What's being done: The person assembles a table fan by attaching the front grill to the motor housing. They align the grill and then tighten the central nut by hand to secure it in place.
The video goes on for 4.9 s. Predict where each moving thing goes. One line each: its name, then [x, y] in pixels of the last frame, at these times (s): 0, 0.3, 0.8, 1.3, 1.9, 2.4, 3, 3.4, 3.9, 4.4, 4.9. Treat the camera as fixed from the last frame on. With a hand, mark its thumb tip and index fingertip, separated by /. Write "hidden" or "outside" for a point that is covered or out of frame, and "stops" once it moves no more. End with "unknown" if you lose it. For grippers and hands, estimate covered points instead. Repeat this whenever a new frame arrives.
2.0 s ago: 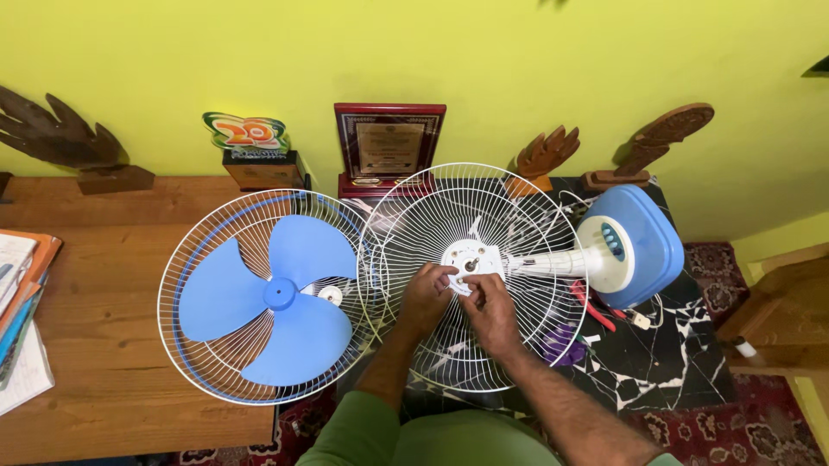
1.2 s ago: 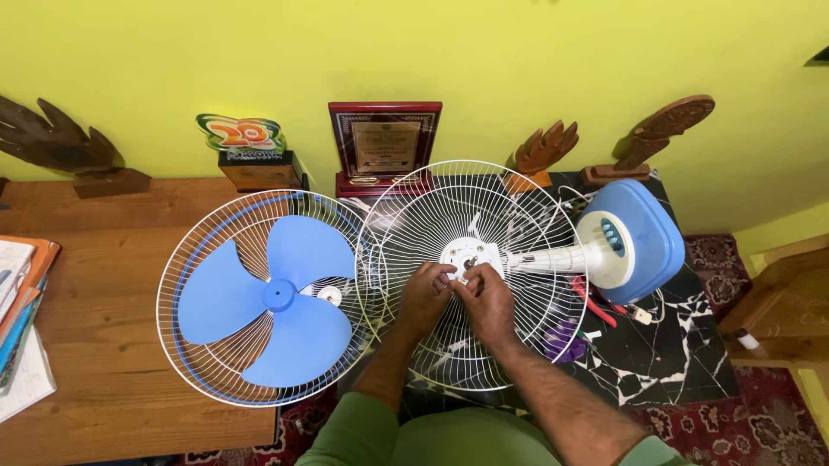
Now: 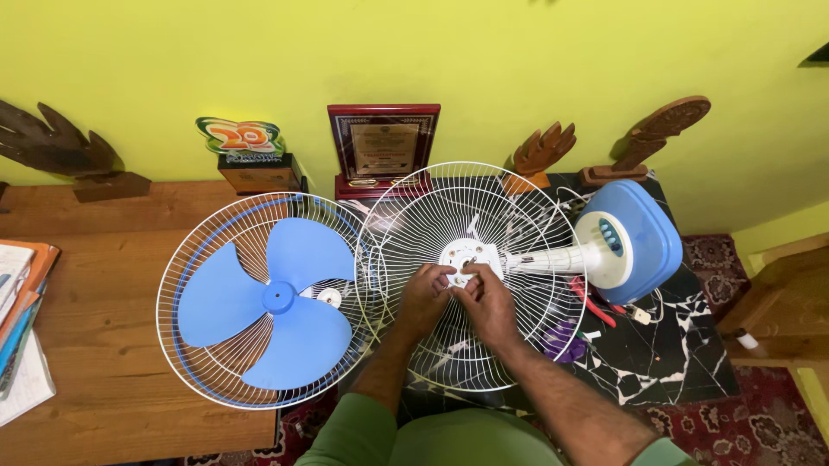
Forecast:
right hand: [455, 289]/[461, 279] [458, 293]/[462, 288] [460, 296]/[459, 277] [456, 294]/[463, 291] [458, 299]/[461, 282] [458, 294]/[467, 296] [482, 285]/[489, 270] [486, 289]/[495, 271] [478, 292]/[489, 272] [479, 292]/[486, 272] [480, 286]/[486, 271]

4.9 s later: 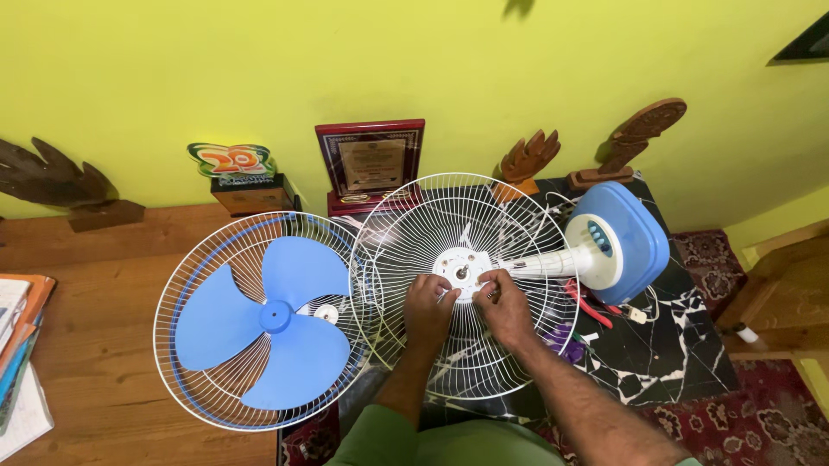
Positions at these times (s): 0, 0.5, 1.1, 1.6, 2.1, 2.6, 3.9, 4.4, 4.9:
small yellow-green hand tool: hidden [483, 277] [472, 280] [468, 276] [473, 281] [480, 277] [461, 281] hidden hidden
left hand: [458, 291]/[447, 288] [460, 296]/[451, 291] [455, 291]/[449, 289] [454, 292]/[451, 292] [457, 293]/[448, 290] [455, 296]/[450, 286] [451, 295]/[450, 270] [447, 282]/[442, 267] [438, 298]/[436, 260]
right hand: [476, 296]/[480, 282] [481, 288]/[486, 284] [501, 310]/[489, 271] [488, 290]/[479, 269] [485, 295]/[491, 283] [474, 279]/[486, 285] [463, 292]/[467, 285] [462, 299]/[461, 279] [462, 298]/[467, 285]

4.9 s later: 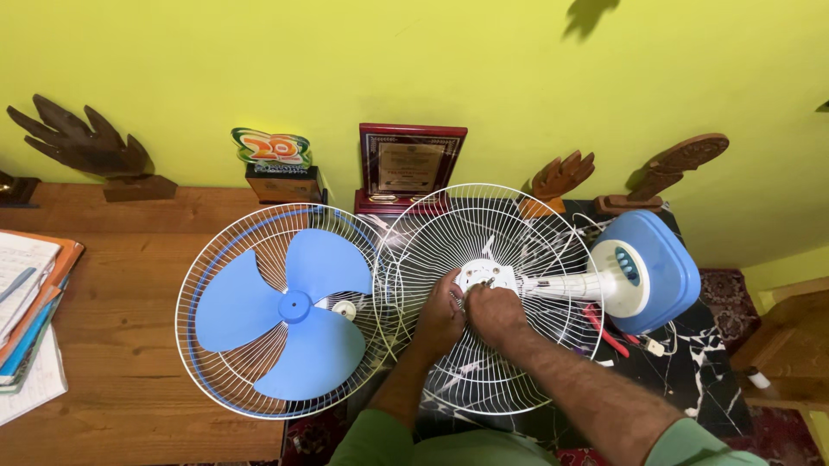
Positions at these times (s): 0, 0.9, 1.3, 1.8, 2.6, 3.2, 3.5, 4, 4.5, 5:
small yellow-green hand tool: hidden hidden hidden hidden [482, 307] hidden hidden hidden [499, 295] [492, 295]
left hand: [457, 307]/[459, 268] [464, 310]/[461, 277] [464, 305]/[463, 281] [466, 311]/[463, 284] [458, 311]/[462, 278] [464, 313]/[462, 274] [466, 310]/[462, 271] [478, 309]/[472, 300] stops
right hand: [479, 310]/[485, 297] [478, 311]/[483, 297] [477, 313]/[480, 298] [477, 317]/[484, 300] [488, 302]/[489, 290] [506, 300]/[501, 274] [513, 308]/[507, 299] [502, 305]/[503, 299] [501, 306]/[506, 297] [493, 302]/[508, 301]

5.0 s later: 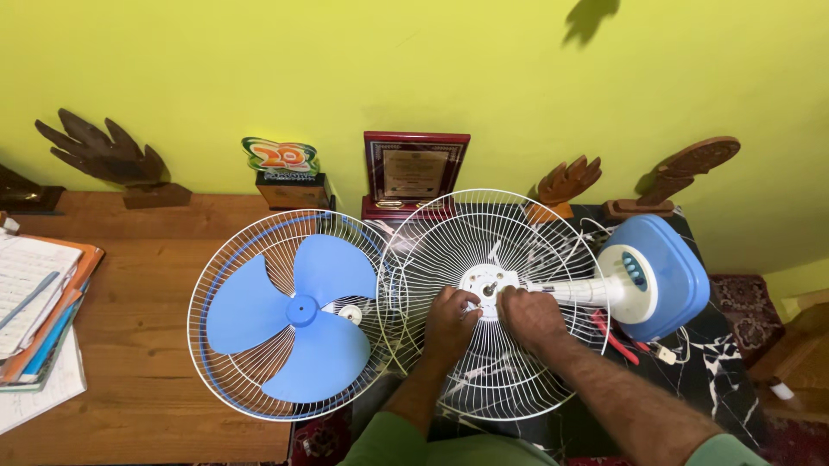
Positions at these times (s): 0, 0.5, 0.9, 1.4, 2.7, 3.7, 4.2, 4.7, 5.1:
small yellow-green hand tool: [500, 298] [498, 297] [501, 296] [537, 295] hidden hidden hidden hidden hidden
small metal screw: hidden hidden hidden hidden [682, 385] [676, 354] [672, 333] [556, 303] [537, 287]
left hand: [482, 313]/[475, 303] [480, 316]/[476, 305] [482, 314]/[476, 302] [512, 322]/[517, 309] [674, 405]/[666, 393] [668, 380]/[665, 377] [663, 337]/[656, 328] [552, 306]/[555, 307] [473, 283]/[476, 282]
right hand: [501, 305]/[516, 304] [504, 312]/[513, 294] [496, 302]/[515, 302] [544, 289]/[543, 309] [693, 390]/[683, 376] [688, 380]/[680, 378] [695, 344]/[685, 337] [569, 305]/[563, 303] [545, 286]/[534, 292]

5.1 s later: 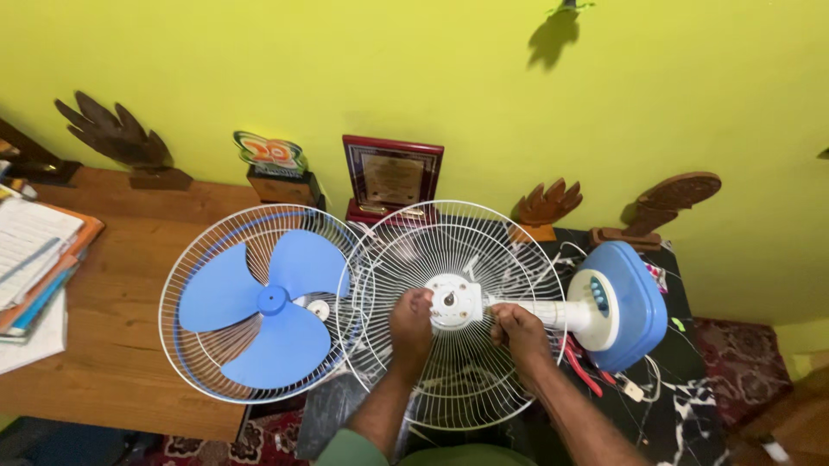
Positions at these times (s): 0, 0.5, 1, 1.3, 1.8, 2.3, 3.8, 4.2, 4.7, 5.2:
small metal screw: [492, 308] [485, 314] [479, 302] [475, 295] [470, 283] [458, 280] hidden [470, 287] [461, 278] [460, 281]
left hand: [426, 295]/[431, 295] [431, 298]/[434, 297] [503, 345]/[501, 341] [447, 316]/[450, 319] [428, 299]/[430, 301] stops
right hand: [500, 308]/[489, 312] [491, 310]/[482, 312] [513, 332]/[497, 339] [507, 342]/[495, 336] [476, 289]/[471, 287] [462, 286]/[462, 281] [495, 323]/[489, 321] [488, 288]/[474, 284] [464, 278]/[467, 280] [467, 286]/[463, 285]

